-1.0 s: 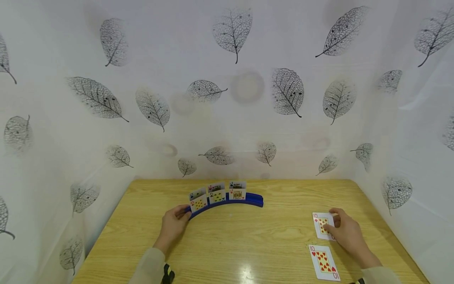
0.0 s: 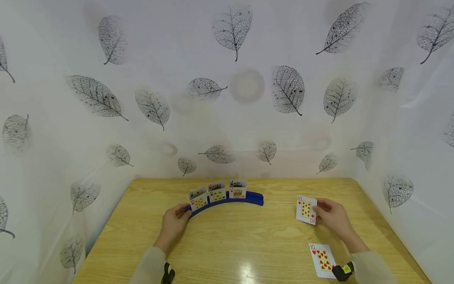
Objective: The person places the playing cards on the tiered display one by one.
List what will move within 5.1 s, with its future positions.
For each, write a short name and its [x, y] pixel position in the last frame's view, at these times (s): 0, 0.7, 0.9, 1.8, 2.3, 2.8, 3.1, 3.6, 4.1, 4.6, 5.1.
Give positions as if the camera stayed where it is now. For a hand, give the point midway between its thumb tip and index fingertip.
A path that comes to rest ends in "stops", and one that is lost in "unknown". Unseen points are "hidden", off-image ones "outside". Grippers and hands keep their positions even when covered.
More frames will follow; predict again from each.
ten of diamonds playing card: [306, 210] [288, 197] [280, 194] [264, 187] [261, 186] [258, 185] [257, 185] stops
right hand: [314, 205] [295, 194] [287, 191] [270, 184] [266, 184] [264, 183] [263, 182] [262, 184] [262, 185] [262, 186] [266, 188]

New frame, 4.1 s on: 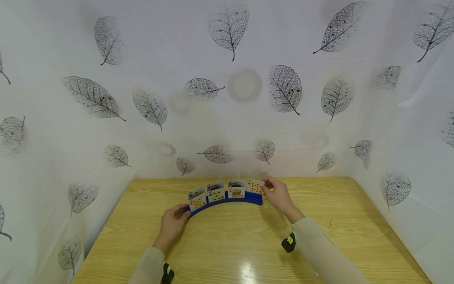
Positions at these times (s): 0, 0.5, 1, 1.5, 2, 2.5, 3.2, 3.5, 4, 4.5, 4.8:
ten of hearts playing card: [320, 265] [320, 265] [320, 265] [320, 265] [320, 265] [320, 265] [320, 265] [320, 265] [324, 257] [321, 255] [320, 255]
right hand: [261, 185] [261, 185] [265, 188] [278, 193] [295, 203] [311, 216] [318, 239] [317, 245] stops

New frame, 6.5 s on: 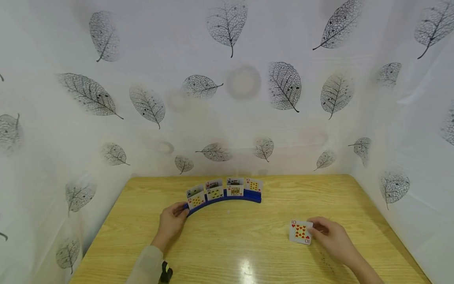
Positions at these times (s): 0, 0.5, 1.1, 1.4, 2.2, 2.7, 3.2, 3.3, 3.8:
ten of hearts playing card: [301, 232] [288, 219] [271, 206] [266, 199] [257, 193] [255, 192] [254, 193] [253, 193] hidden
right hand: [307, 227] [294, 215] [277, 205] [271, 198] [262, 192] [260, 192] stops

